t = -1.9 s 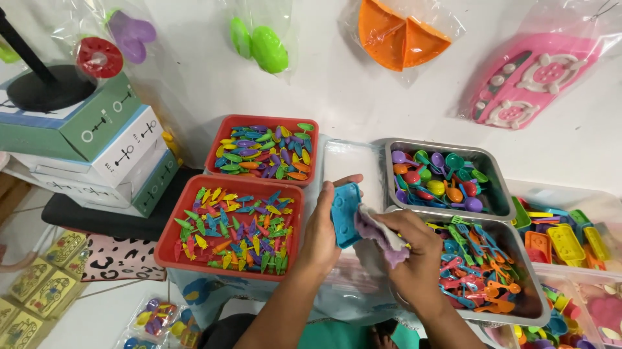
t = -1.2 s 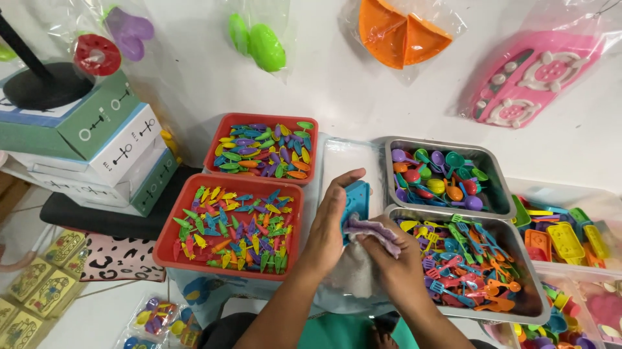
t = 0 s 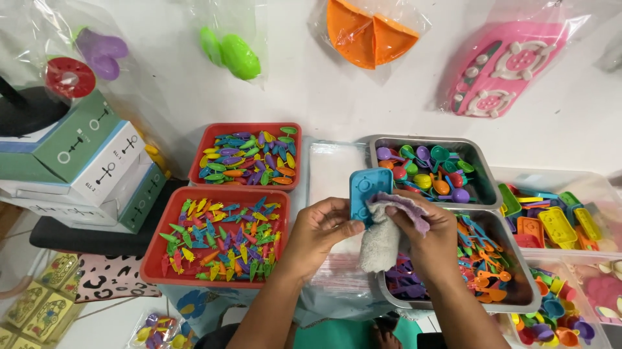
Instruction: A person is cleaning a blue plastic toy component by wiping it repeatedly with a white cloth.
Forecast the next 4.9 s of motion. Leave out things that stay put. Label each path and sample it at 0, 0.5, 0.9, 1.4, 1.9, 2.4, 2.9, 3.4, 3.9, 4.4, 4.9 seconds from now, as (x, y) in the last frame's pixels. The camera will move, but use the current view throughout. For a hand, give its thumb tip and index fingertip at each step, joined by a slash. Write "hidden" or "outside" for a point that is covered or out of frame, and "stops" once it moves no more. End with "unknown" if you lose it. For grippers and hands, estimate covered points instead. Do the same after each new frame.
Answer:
blue plastic toy stove: (369, 194) (360, 198) (348, 192) (355, 195) (353, 196) (370, 212) (360, 207) (367, 200) (356, 208) stops
white and lilac cloth: (386, 228) (380, 225) (410, 207) (371, 218) (369, 221) (391, 210) (377, 217) (377, 223) (367, 218) (380, 218) (371, 226)
left hand: (364, 227)/(361, 211) (351, 208)/(361, 197) (332, 200)/(344, 192) (351, 213)/(357, 200) (350, 213)/(353, 197) (366, 228)/(367, 207) (358, 228)/(361, 199) (356, 225)/(359, 194) (347, 230)/(358, 198) (351, 222)/(353, 191) (353, 217)/(357, 194)
right hand: (385, 207)/(386, 205) (383, 203)/(386, 209) (416, 196)/(419, 193) (386, 235)/(368, 203) (386, 242)/(365, 206) (389, 224)/(384, 194) (381, 233)/(369, 201) (387, 233)/(371, 204) (377, 233)/(364, 202) (378, 233)/(366, 202) (368, 239)/(356, 208)

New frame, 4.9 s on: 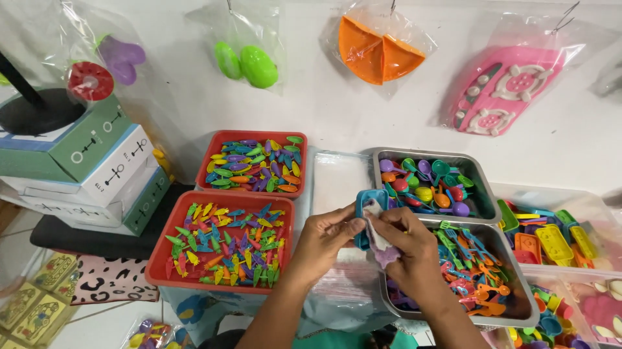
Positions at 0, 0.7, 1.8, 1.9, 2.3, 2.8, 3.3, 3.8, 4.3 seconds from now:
blue plastic toy stove: (367, 215) (355, 212) (335, 212) (334, 211) (341, 212) (350, 218) (389, 204) (369, 228) (348, 225)
white and lilac cloth: (379, 235) (360, 251) (358, 258) (360, 256) (357, 267) (378, 253) (390, 241) (388, 255) (399, 241)
left hand: (362, 225)/(365, 203) (334, 204)/(361, 185) (311, 201)/(337, 175) (312, 201)/(337, 174) (322, 213)/(341, 181) (329, 208)/(347, 190) (374, 236)/(374, 230) (349, 216)/(372, 196) (323, 199)/(358, 190)
right hand: (375, 248)/(365, 217) (376, 270)/(348, 233) (357, 256)/(345, 235) (358, 262)/(348, 233) (351, 261)/(340, 251) (366, 237)/(367, 221) (401, 226)/(401, 214) (383, 245)/(381, 228) (400, 233)/(402, 221)

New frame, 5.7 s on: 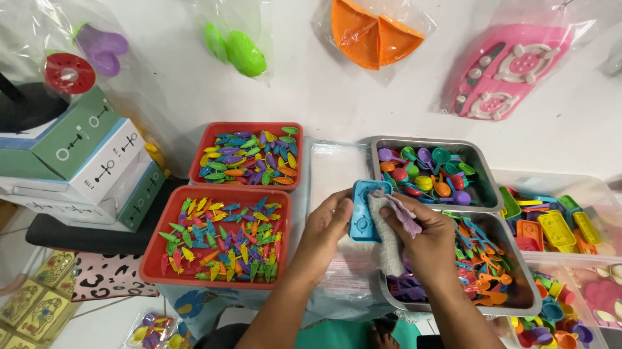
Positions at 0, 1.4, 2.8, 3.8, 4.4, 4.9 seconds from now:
blue plastic toy stove: (366, 209) (350, 219) (350, 242) (347, 214) stops
white and lilac cloth: (391, 229) (372, 231) (365, 236) (359, 240) (362, 244) (356, 249)
left hand: (345, 202)/(358, 191) (333, 198)/(359, 179) (346, 204)/(371, 194) (329, 197)/(359, 183) (333, 201)/(360, 180) (327, 198)/(356, 181)
right hand: (382, 212)/(387, 203) (376, 246)/(361, 214) (382, 252)/(356, 218) (366, 251)/(351, 224) (367, 259)/(348, 227) (365, 263)/(340, 235)

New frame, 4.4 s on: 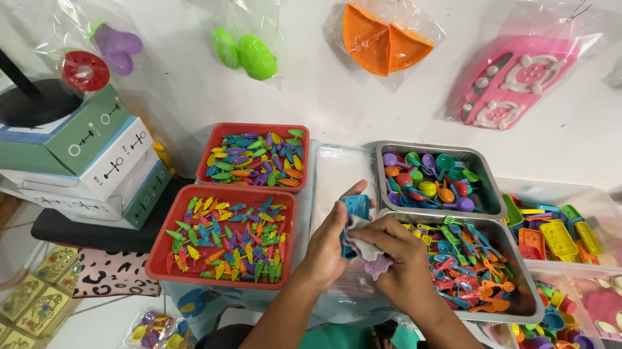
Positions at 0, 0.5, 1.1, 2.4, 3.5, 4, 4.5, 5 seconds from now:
blue plastic toy stove: (355, 217) (351, 215) (354, 208) (361, 225) (336, 205) (342, 208) (352, 209) (361, 230)
white and lilac cloth: (366, 247) (360, 252) (374, 248) (390, 232) (360, 251) (374, 241) (355, 256) (378, 233)
left hand: (340, 204)/(366, 184) (333, 200)/(362, 184) (348, 206)/(342, 178) (350, 208)/(373, 192) (314, 204)/(332, 171) (317, 200)/(342, 173) (314, 201)/(360, 179) (343, 208)/(380, 199)
right hand: (371, 262)/(353, 230) (369, 266)/(345, 237) (367, 241)/(376, 210) (386, 236)/(380, 210) (355, 253)/(343, 233) (366, 239)/(364, 217) (349, 259)/(343, 232) (371, 231)/(371, 203)

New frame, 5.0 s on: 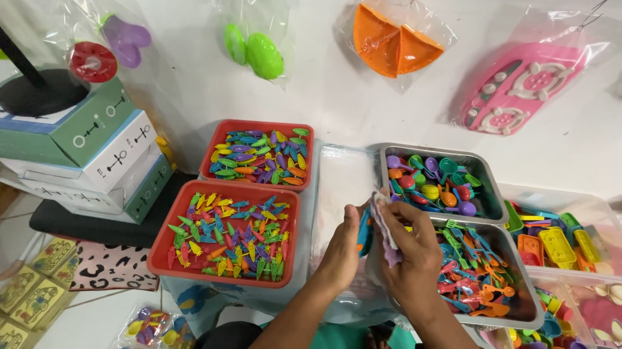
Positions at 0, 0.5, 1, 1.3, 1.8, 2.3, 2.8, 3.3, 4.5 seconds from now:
blue plastic toy stove: (365, 231) (335, 205) (333, 206) (356, 219) (366, 234) (344, 221) (323, 209) (358, 222) (344, 215)
white and lilac cloth: (383, 235) (349, 249) (370, 249) (384, 245) (385, 245) (363, 240) (348, 241) (376, 234) (357, 252)
left hand: (349, 209)/(384, 200) (308, 191)/(329, 171) (302, 188)/(332, 169) (339, 202)/(366, 178) (361, 213)/(355, 249) (334, 202)/(368, 191) (284, 190)/(324, 168) (341, 208)/(370, 186) (316, 201)/(350, 175)
right hand: (376, 232)/(377, 204) (339, 269)/(331, 238) (366, 249)/(364, 224) (379, 232)/(377, 212) (383, 232)/(379, 207) (357, 259)/(345, 224) (343, 271)/(333, 240) (367, 243)/(363, 210) (353, 265)/(345, 235)

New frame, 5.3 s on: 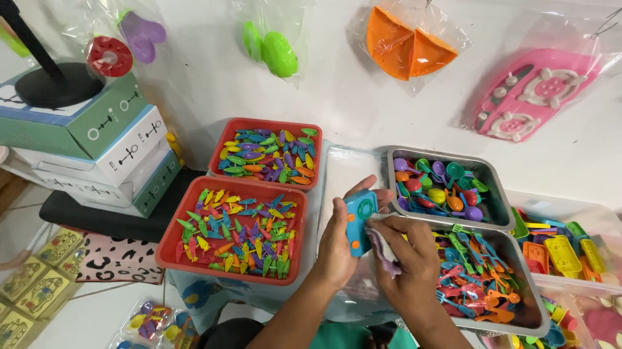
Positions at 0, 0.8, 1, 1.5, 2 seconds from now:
blue plastic toy stove: (361, 221) (377, 230) (355, 211) (365, 225) hidden
white and lilac cloth: (382, 244) (393, 241) (369, 241) (436, 230) (421, 252)
left hand: (331, 200)/(370, 179) (363, 210)/(388, 209) (331, 195)/(366, 186) (383, 215)/(373, 191) (398, 214)/(397, 190)
right hand: (373, 249)/(369, 223) (389, 232)/(391, 204) (361, 260)/(351, 227) (442, 209)/(440, 202) (420, 230)/(420, 221)

